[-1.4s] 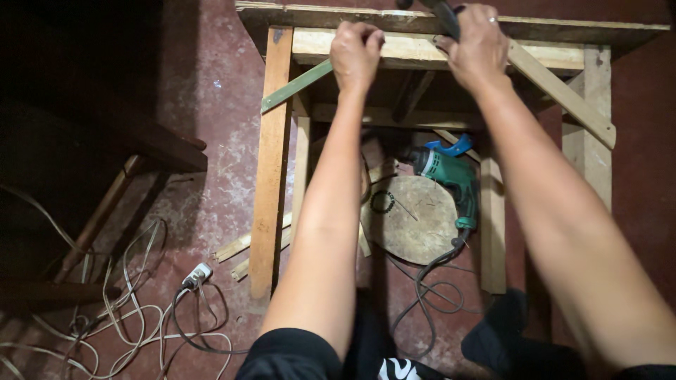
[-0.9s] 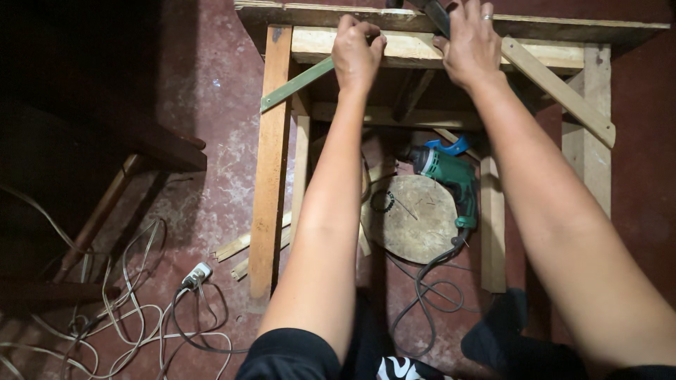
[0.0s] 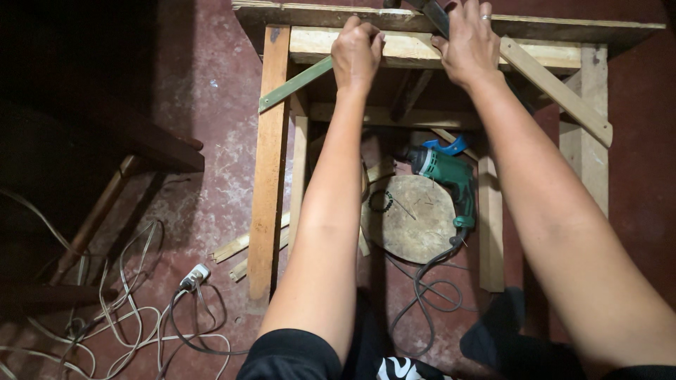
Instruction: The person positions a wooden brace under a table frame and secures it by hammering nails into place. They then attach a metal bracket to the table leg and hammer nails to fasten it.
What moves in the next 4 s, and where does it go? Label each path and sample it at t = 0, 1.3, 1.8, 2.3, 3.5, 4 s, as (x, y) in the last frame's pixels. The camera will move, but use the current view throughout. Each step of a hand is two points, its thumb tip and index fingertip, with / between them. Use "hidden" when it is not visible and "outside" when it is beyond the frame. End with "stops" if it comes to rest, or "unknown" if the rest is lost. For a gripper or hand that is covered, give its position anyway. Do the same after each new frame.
left hand: (380, 34)/(375, 34) (359, 12)/(359, 24) (379, 38)/(380, 29) (378, 31)/(370, 34) outside (374, 29)/(375, 35)

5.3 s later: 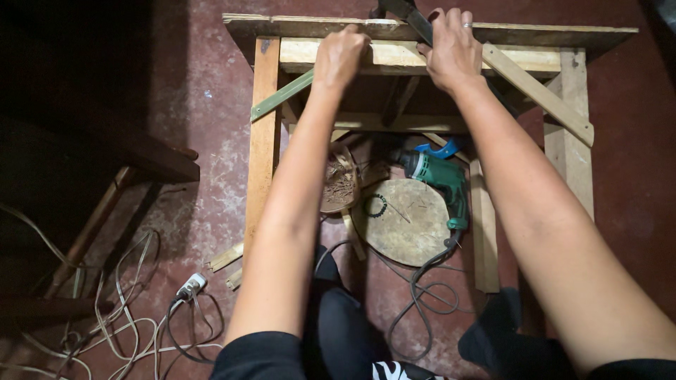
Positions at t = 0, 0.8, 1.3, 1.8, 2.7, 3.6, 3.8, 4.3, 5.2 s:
left hand: (340, 36)/(347, 47) (358, 27)/(367, 24) (336, 47)/(349, 33) (344, 129)/(348, 121) (348, 42)/(358, 45) (345, 40)/(350, 31) (337, 47)/(344, 43) (320, 85)/(328, 77) (367, 142)/(367, 141)

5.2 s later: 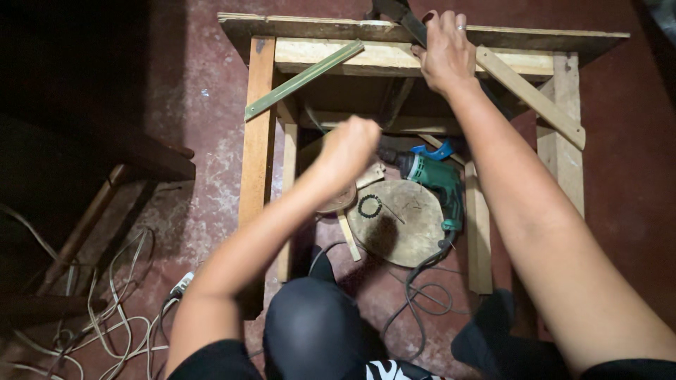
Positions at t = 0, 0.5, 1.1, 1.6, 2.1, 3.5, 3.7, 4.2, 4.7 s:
left hand: (363, 142)/(363, 141) (353, 45)/(351, 49) (369, 72)/(365, 43) (369, 38)/(350, 45) (356, 40)/(354, 43) (381, 88)/(390, 50) (380, 81)/(373, 47) (345, 70)/(341, 70) (342, 118)/(334, 91)

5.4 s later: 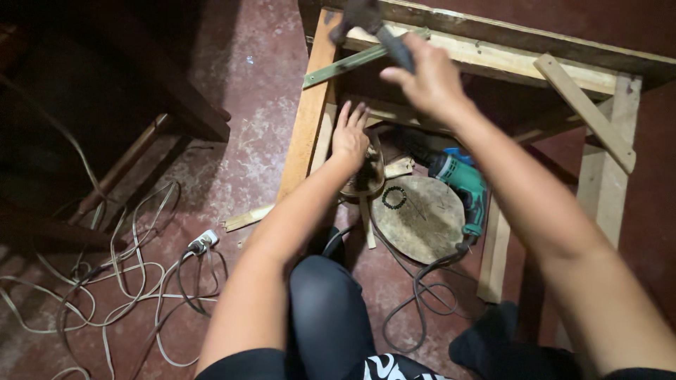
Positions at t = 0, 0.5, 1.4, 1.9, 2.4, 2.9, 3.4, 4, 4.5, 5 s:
claw hammer with dark handle: (393, 46) (382, 47) (378, 49) (350, 66) (343, 67) (340, 63) (339, 67) (334, 70) (345, 57) (343, 64)
left hand: (363, 143)/(361, 134) (347, 97)/(350, 75) (328, 115)/(291, 94) (330, 115)/(302, 106) stops
right hand: (383, 74)/(403, 51) (372, 75)/(386, 34) (375, 81)/(382, 44) (357, 95)/(357, 61) (357, 98)/(354, 69) (354, 95)/(350, 64) (354, 98)/(347, 65) (354, 102)/(345, 71) (355, 88)/(351, 64) (356, 97)/(351, 64)

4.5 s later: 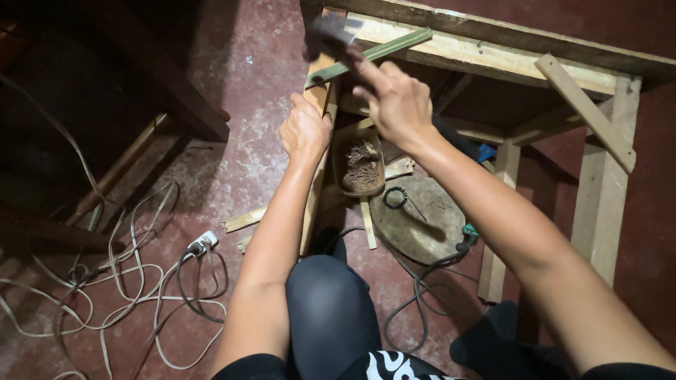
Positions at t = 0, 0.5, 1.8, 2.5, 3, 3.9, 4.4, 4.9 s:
claw hammer with dark handle: (349, 58) (346, 65) (353, 63) (357, 56) (344, 63) (382, 63) (405, 59) (406, 58)
left hand: (327, 114)/(301, 106) (328, 113)/(301, 105) (328, 114)/(302, 106) (329, 112)/(302, 105) (329, 113)/(301, 106) (334, 101)/(305, 73) (302, 86)/(300, 79) (295, 82)/(298, 84)
right hand: (358, 89)/(354, 64) (359, 98)/(354, 65) (362, 99)/(358, 64) (359, 89)/(357, 68) (361, 97)/(353, 64) (380, 95)/(387, 62) (397, 91)/(414, 42) (399, 92)/(416, 44)

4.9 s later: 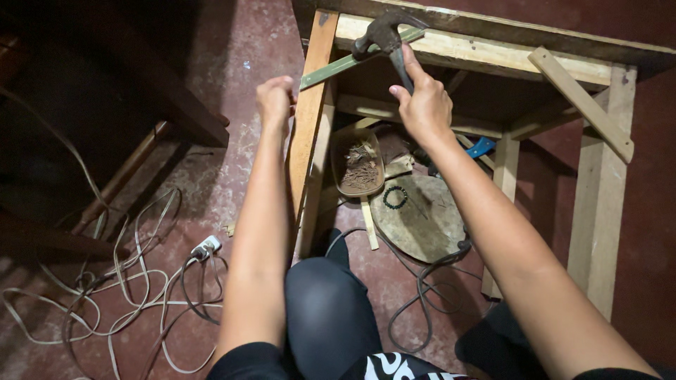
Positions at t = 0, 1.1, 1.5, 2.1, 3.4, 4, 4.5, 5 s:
claw hammer with dark handle: (397, 57) (331, 68) (327, 72) (387, 53) (453, 22) (407, 44) (343, 68) (324, 71)
left hand: (288, 85)/(291, 86) (321, 115)/(300, 105) (319, 111)/(300, 104) (329, 108)/(292, 61) (329, 112)/(304, 78) (327, 107)/(296, 80) (328, 109)/(305, 101) (329, 106)/(307, 101)
right hand: (392, 91)/(407, 43) (352, 96)/(341, 65) (346, 104)/(336, 71) (393, 86)/(393, 45) (443, 56)/(455, 15) (404, 81)/(409, 38) (351, 99)/(351, 57) (342, 101)/(338, 65)

